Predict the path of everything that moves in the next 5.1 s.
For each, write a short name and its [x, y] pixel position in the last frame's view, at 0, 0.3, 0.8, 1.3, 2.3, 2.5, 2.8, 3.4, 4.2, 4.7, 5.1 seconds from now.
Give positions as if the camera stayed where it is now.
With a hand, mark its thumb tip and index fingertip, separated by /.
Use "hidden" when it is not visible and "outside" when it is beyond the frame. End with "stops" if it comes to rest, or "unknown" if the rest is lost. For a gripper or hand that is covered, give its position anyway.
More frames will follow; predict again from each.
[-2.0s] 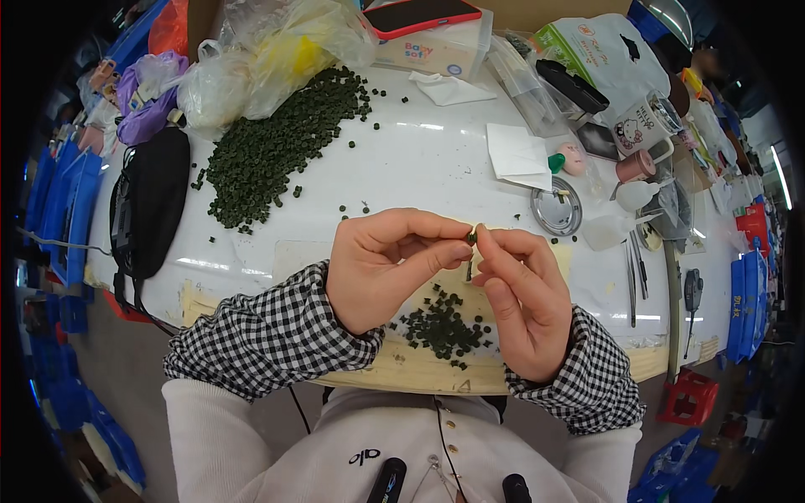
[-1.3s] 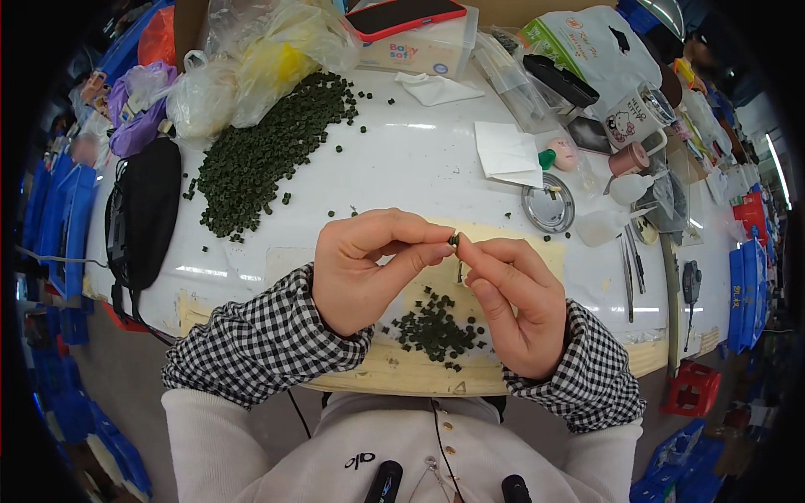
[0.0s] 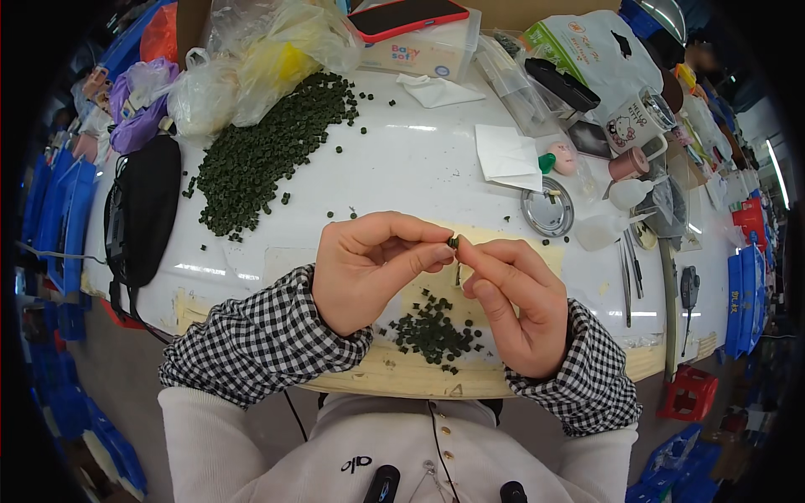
small dark green plastic assembly: [453, 241] [453, 244] [455, 248] [470, 273] [473, 283] [471, 281] [468, 274] [467, 266] [430, 306] [366, 249] [368, 249]
thin glue applicator needle: hidden hidden hidden [524, 277] [503, 280] [515, 273] [511, 265] stops
left hand: [433, 255]/[444, 237] [434, 255]/[442, 240] [438, 256]/[445, 244] [452, 281]/[464, 267] [455, 291]/[468, 278] [453, 289]/[465, 274] [449, 283]/[460, 271] [447, 275]/[457, 257] [415, 308]/[426, 297] [357, 252]/[358, 242] [372, 241]/[366, 235]
right hand: [478, 287]/[463, 243] [497, 279]/[487, 232] [510, 271]/[516, 259] [547, 273]/[545, 261] [523, 274]/[514, 266] [536, 271]/[535, 262] [522, 258]/[534, 252] [493, 299]/[484, 267] [542, 264]/[536, 233] [565, 255]/[560, 229] [589, 273]/[589, 260]

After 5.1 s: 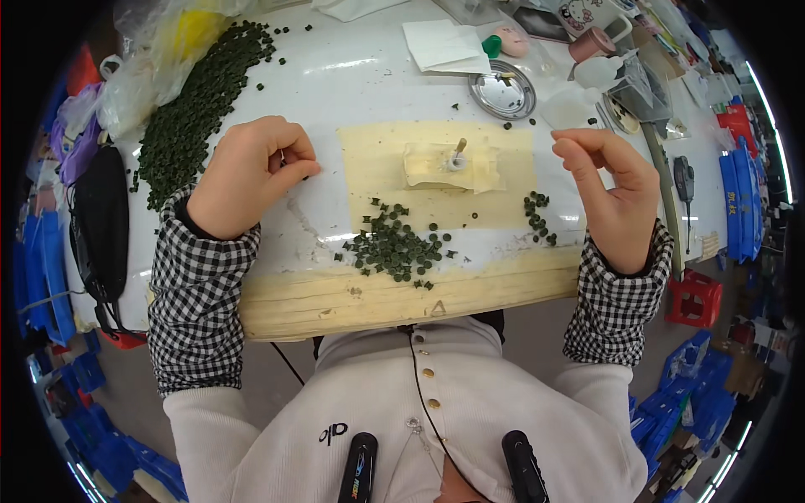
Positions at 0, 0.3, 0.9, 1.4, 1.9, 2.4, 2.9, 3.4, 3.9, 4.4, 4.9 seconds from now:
small dark green plastic base: hidden hidden [417, 109] [412, 134] [410, 144] [402, 142] [419, 171] [419, 160] [419, 165] [423, 166] [412, 151]
small dark green plastic cap: hidden hidden [515, 102] [442, 135] [454, 140] [439, 130] [447, 143] [441, 143] [447, 145] [430, 160] [418, 147]
left hand: [309, 167]/[302, 162] [304, 143]/[305, 139] [384, 101]/[417, 89] [389, 138]/[415, 112] [388, 148]/[412, 132] [384, 150]/[402, 129] [402, 187]/[423, 154] [403, 177]/[419, 151] [402, 181]/[417, 153] [406, 190]/[408, 163] [395, 172]/[403, 148]
right hand: [565, 149]/[562, 137] [542, 195]/[545, 192] [511, 113]/[517, 85] [461, 149]/[449, 125] [466, 154]/[457, 130] [458, 144]/[452, 122] [463, 156]/[463, 133] [460, 161]/[459, 137] [466, 156]/[463, 132] [448, 172]/[437, 150] [445, 178]/[422, 141]

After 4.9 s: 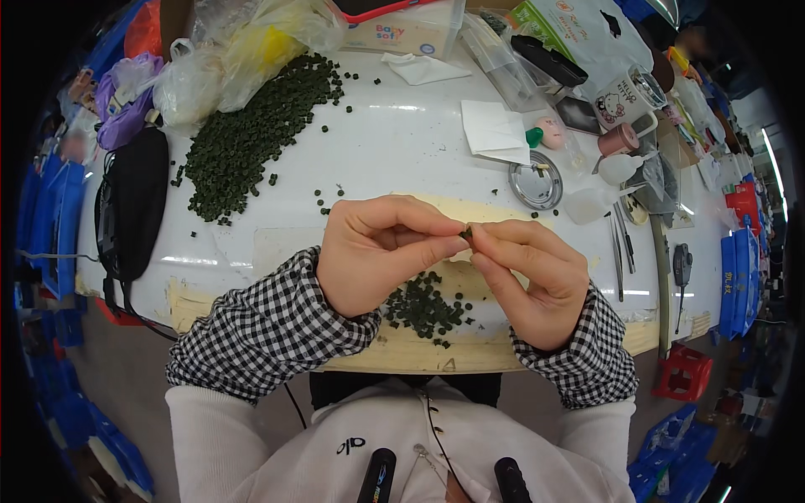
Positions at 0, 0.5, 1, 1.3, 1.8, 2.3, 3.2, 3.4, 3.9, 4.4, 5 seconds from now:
thin glue applicator needle: hidden hidden hidden hidden hidden hidden [525, 242] [509, 252] [502, 255] [511, 238] hidden
small dark green plastic base: [463, 235] [461, 232] [462, 227] [461, 229] [461, 230] [459, 226] [463, 238] [468, 252] [469, 258] [463, 247] [459, 232]
small dark green plastic cap: [468, 233] [467, 231] [467, 227] [466, 229] [464, 230] [464, 227] [467, 238] [472, 253] [473, 259] [469, 248] [463, 233]
left hand: [446, 249]/[456, 232] [442, 244]/[455, 217] [444, 241]/[458, 219] [444, 243]/[458, 224] [443, 245]/[456, 225] [445, 242]/[454, 220] [447, 250]/[456, 234] [452, 261]/[466, 246] [451, 267]/[465, 251] [443, 257]/[456, 241] [441, 243]/[450, 227]
right hand: [483, 261]/[474, 230] [484, 261]/[472, 232] [484, 258]/[471, 228] [480, 262]/[467, 229] [482, 262]/[468, 227] [496, 249]/[490, 219] [551, 238]/[555, 227] [544, 245]/[537, 231] [526, 245]/[521, 235] [532, 227]/[536, 221] [502, 241]/[505, 225]

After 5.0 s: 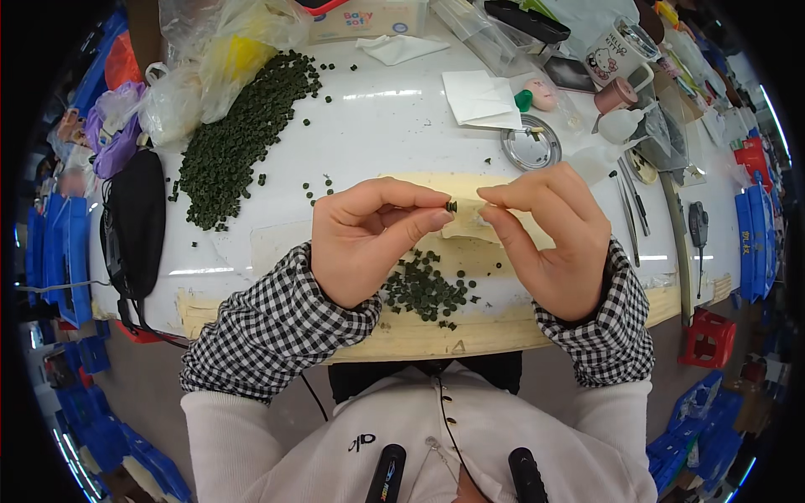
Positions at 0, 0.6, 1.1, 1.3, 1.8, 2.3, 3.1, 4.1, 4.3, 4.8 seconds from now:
small dark green plastic base: [449, 206] [449, 204] [449, 206] [449, 205] [448, 206] [447, 205] [456, 224] [456, 226] [453, 216] [449, 209]
small dark green plastic cap: [454, 206] [453, 204] [454, 206] [453, 205] [453, 206] [453, 205] [460, 224] [459, 226] [457, 215] [455, 209]
right hand: [496, 211]/[495, 192] [477, 238]/[454, 196] [476, 239]/[456, 200] [477, 239]/[457, 200] [477, 242]/[458, 199] [477, 239]/[457, 200] [477, 234]/[474, 215] [476, 239]/[473, 221] [477, 233]/[471, 214] [476, 236]/[461, 201]

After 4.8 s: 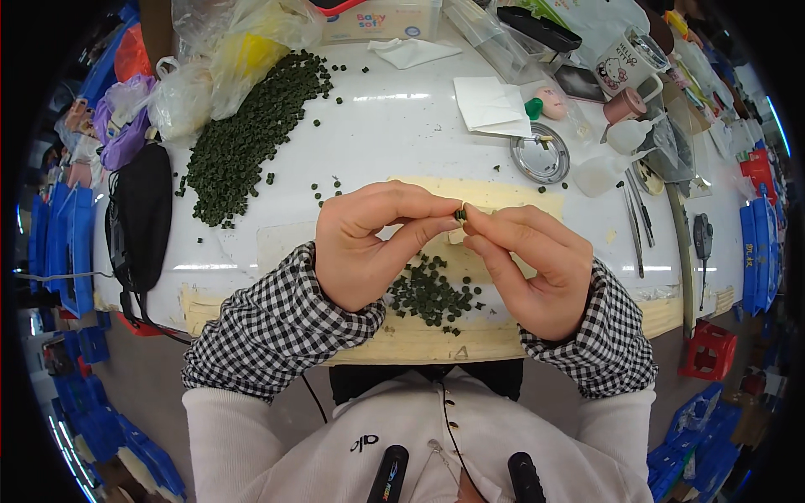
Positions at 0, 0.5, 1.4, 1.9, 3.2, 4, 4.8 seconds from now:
small dark green plastic base: [458, 215] [458, 216] [458, 216] [457, 262] hidden hidden hidden
small dark green plastic cap: [463, 215] [462, 216] [461, 216] [461, 264] hidden hidden hidden
small dark green plastic cap: hidden hidden hidden hidden hidden [553, 181] [496, 204]
left hand: [438, 227]/[452, 207] [440, 226]/[454, 207] [439, 229]/[450, 207] [441, 268]/[449, 257] [334, 164]/[327, 159] [451, 171]/[457, 158] [453, 211]/[464, 192]
right hand: [483, 243]/[470, 208] [481, 246]/[463, 210] [482, 247]/[466, 206] [576, 164]/[575, 156] [550, 223]/[553, 216] [563, 196]/[556, 175] [501, 221]/[490, 186]

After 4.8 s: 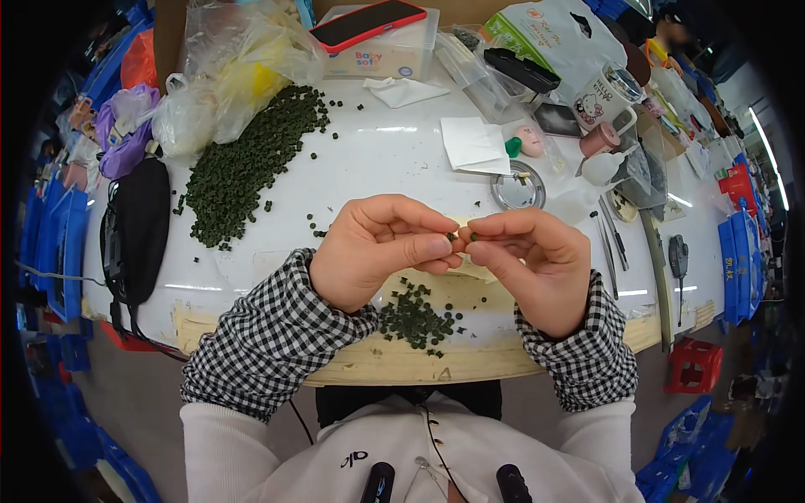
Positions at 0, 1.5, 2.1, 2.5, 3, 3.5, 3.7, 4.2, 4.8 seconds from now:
small dark green plastic base: [450, 238] [451, 232] [447, 222] [443, 214] [443, 219] [442, 219] [443, 219] [444, 217] [439, 214]
small dark green plastic cap: [474, 236] [458, 228] [452, 221] [447, 214] stops
left hand: [437, 243]/[446, 226] [438, 251]/[441, 229] [435, 234]/[436, 216] [425, 233]/[431, 211] [421, 232]/[434, 216] [424, 234]/[433, 216] [424, 234]/[434, 216] [428, 234]/[437, 214] [425, 230]/[429, 210]
right hand: [479, 252]/[469, 221] [470, 255]/[455, 221] [468, 251]/[453, 211] [468, 252]/[453, 216] [466, 253]/[449, 220] [468, 252]/[450, 217] [469, 252]/[451, 217] [472, 250]/[454, 215] [474, 248]/[481, 238]

